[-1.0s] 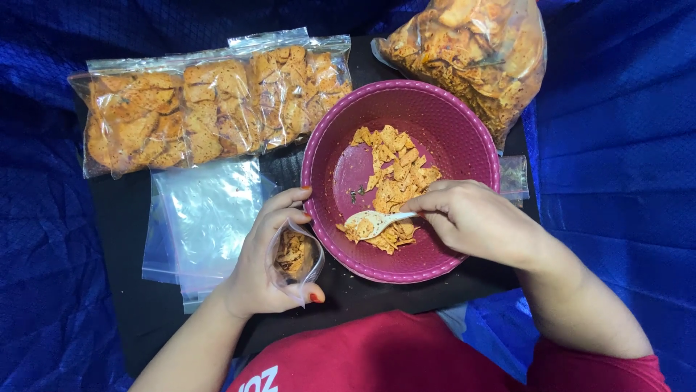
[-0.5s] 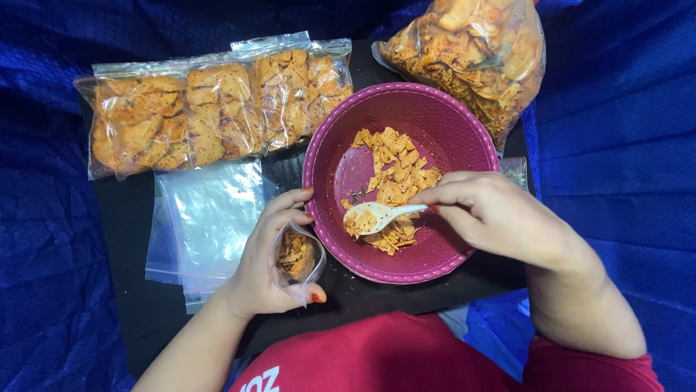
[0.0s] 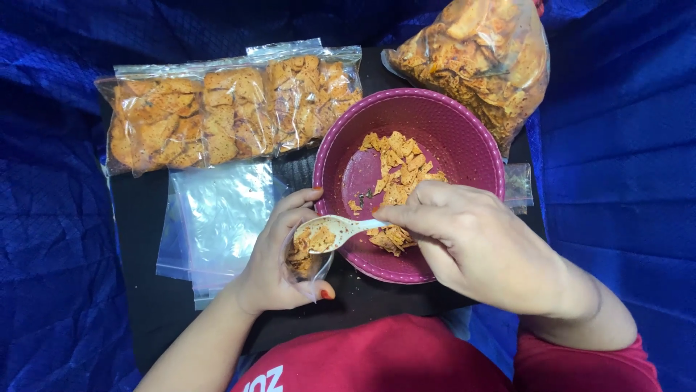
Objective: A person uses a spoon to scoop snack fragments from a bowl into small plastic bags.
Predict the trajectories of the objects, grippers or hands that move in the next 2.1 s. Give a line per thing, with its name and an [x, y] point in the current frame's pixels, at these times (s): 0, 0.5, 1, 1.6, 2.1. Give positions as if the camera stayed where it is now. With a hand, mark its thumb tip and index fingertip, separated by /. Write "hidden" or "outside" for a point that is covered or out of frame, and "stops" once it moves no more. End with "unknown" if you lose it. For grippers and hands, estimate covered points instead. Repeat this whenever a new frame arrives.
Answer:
white plastic spoon: [340, 230] [390, 203] [387, 182] [385, 166] [393, 179]
right hand: [418, 226]/[375, 215] [447, 201]/[413, 193] [440, 182]/[414, 177] [442, 182]/[413, 174] [451, 194]/[425, 189]

